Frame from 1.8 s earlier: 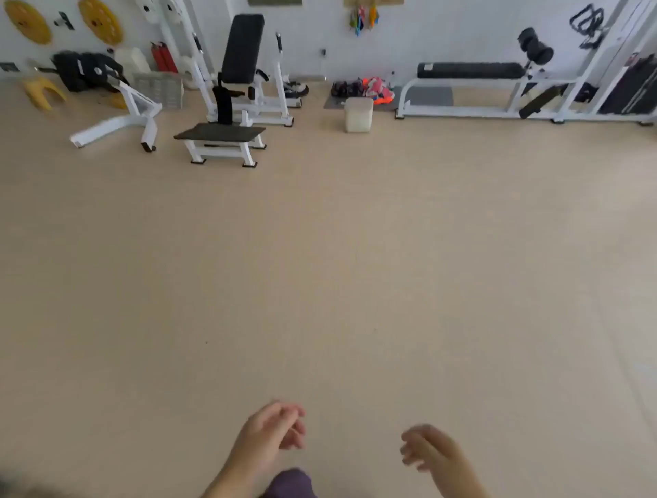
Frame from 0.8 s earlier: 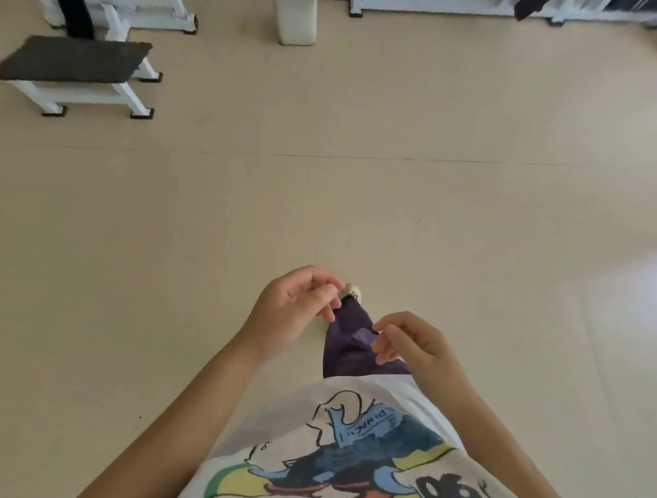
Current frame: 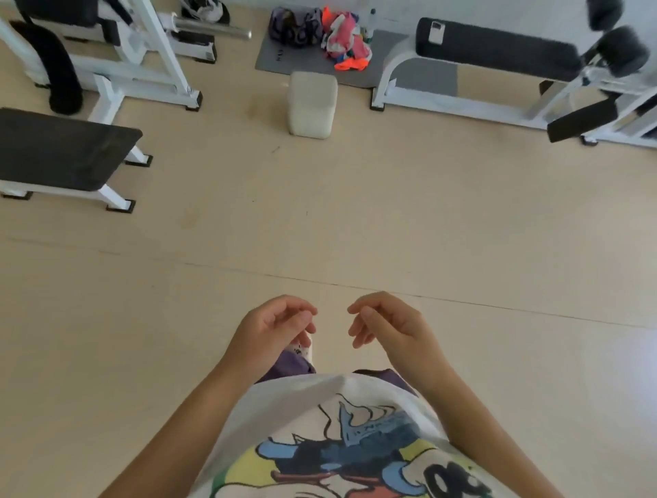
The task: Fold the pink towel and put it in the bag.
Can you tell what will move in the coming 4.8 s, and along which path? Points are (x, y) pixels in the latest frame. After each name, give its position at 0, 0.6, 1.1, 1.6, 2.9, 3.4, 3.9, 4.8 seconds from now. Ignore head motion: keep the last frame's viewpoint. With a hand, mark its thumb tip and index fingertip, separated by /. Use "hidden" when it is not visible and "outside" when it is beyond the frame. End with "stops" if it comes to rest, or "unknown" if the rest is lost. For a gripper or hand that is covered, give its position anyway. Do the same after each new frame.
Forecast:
pink towel: (344, 35) (344, 35) (344, 35) (344, 35) (344, 35) (344, 35) (330, 3) outside
left hand: (304, 313)/(316, 312) (382, 39)/(386, 46) outside outside outside (340, 28)/(341, 30) outside outside
right hand: (365, 308)/(352, 310) (415, 66)/(408, 61) outside outside outside (347, 27)/(346, 31) outside outside

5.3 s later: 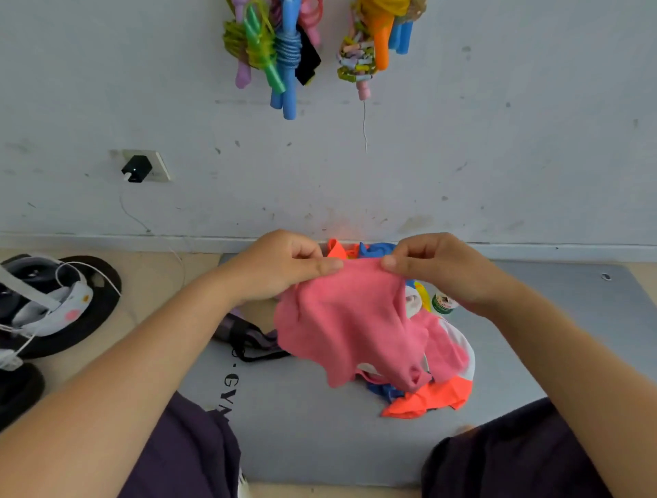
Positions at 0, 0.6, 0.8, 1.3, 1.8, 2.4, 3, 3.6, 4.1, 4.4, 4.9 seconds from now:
pink towel: (351, 318) (385, 302) (392, 313) (350, 352) (369, 347) (368, 352) (352, 315) (358, 372) (346, 343) (344, 351) (356, 348)
left hand: (345, 262)/(314, 280) (317, 279)/(313, 284) (317, 255)/(318, 265) (361, 258)/(354, 281) (391, 299)/(385, 290) (385, 288)/(376, 296) (324, 269)/(314, 239) (347, 295)/(343, 295) (335, 265)/(334, 271) (345, 272)/(349, 272) (353, 273)/(368, 271)
right hand: (382, 261)/(394, 277) (425, 242)/(426, 256) (415, 256)/(414, 268) (375, 275)/(367, 280) (370, 281)/(357, 282) (364, 283)/(354, 287) (388, 259)/(389, 259) (364, 302)/(372, 308) (366, 294)/(363, 285) (367, 298)/(357, 295) (364, 285)/(368, 280)

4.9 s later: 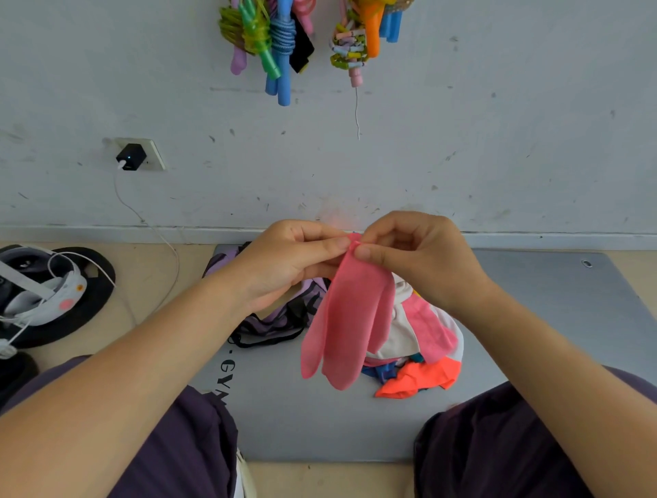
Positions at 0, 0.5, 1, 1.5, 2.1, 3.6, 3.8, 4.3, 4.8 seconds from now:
pink towel: (351, 313) (355, 319) (349, 311) (347, 290) (344, 289) (330, 272) (328, 299) (352, 321) (340, 310)
left hand: (347, 241)/(361, 240) (354, 264)/(361, 260) (319, 226)/(331, 226) (306, 234)/(310, 235) (285, 256)/(287, 247) (275, 216)/(263, 225) (312, 243)/(308, 241) (346, 251)/(358, 256) (331, 244)/(341, 235)
right hand: (358, 252)/(362, 247) (356, 260)/(372, 251) (363, 283)/(361, 281) (374, 273)/(383, 268) (426, 246)/(418, 242) (405, 244)/(402, 232) (366, 291)/(358, 280) (353, 270)/(358, 266) (375, 275)/(386, 275)

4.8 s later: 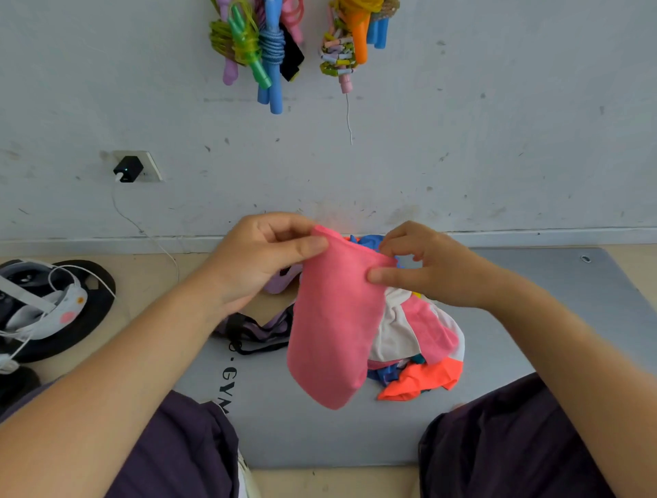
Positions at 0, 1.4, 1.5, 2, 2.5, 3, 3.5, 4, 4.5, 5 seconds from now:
pink towel: (335, 313) (334, 284) (328, 297) (339, 287) (336, 376) (328, 396) (328, 398) (326, 392) (328, 384) (330, 388)
left hand: (322, 248)/(332, 239) (320, 240)/(331, 248) (316, 240)/(323, 245) (319, 301)/(319, 311) (313, 419)/(301, 411) (322, 372)/(306, 358) (310, 351)/(303, 350) (311, 345)/(308, 346) (324, 340)/(329, 343) (337, 384)/(332, 373)
right hand: (368, 277)/(379, 277) (395, 207)/(383, 219) (384, 216)/(371, 227) (361, 297)/(362, 301) (357, 420)/(369, 409) (343, 364)/(346, 361) (334, 343)/(331, 341) (327, 349)/(327, 347) (330, 343)/(330, 339) (337, 335)/(337, 335)

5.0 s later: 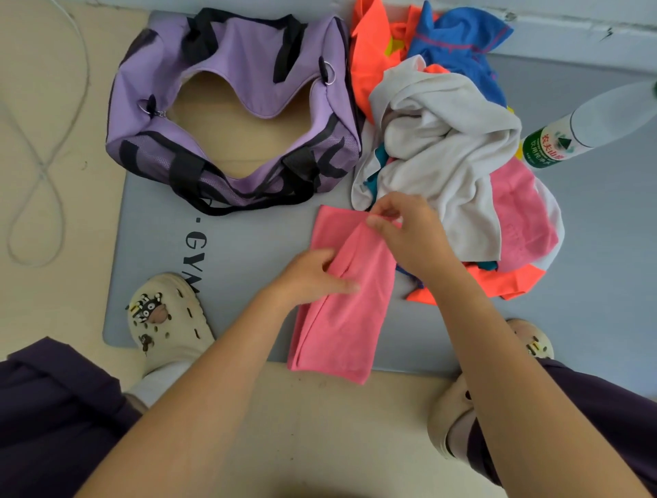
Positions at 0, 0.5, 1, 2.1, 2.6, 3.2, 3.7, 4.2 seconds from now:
pink towel: (347, 296) (334, 293) (338, 279) (340, 274) (341, 273) (385, 229) hidden hidden
left hand: (357, 289)/(350, 268) (303, 279)/(298, 281) (265, 246)/(266, 219) (282, 225)/(278, 221) (279, 219)/(275, 213) (208, 133)/(195, 127) unknown
right hand: (371, 219)/(371, 219) (404, 270)/(406, 276) (415, 252)/(416, 250) (411, 245)/(413, 246) (413, 244)/(414, 245) (615, 169)/(640, 165) unknown

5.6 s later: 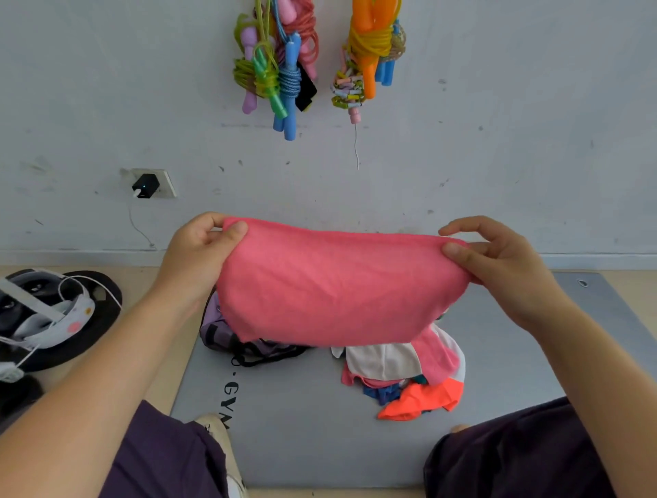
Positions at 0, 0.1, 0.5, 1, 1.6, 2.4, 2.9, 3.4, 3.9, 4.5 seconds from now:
pink towel: (339, 285) (334, 303) (353, 293) (352, 306) (368, 308) (357, 315) (335, 353) (357, 344) (343, 326) (367, 313)
left hand: (242, 220)/(245, 228) (240, 223)/(243, 229) (245, 230)/(251, 236) (254, 249)/(259, 245) (272, 281)/(272, 274) (257, 245)/(251, 252) (334, 272)/(336, 272) (376, 285)/(373, 287) (311, 277)/(312, 271) (325, 257)/(323, 259)
right hand: (444, 246)/(438, 240) (445, 255)/(436, 242) (441, 267)/(435, 256) (444, 258)/(457, 264) (450, 255)/(454, 247) (433, 258)/(436, 271) (361, 310)/(349, 299) (363, 290)/(377, 290) (409, 298)/(416, 295) (413, 257)/(414, 269)

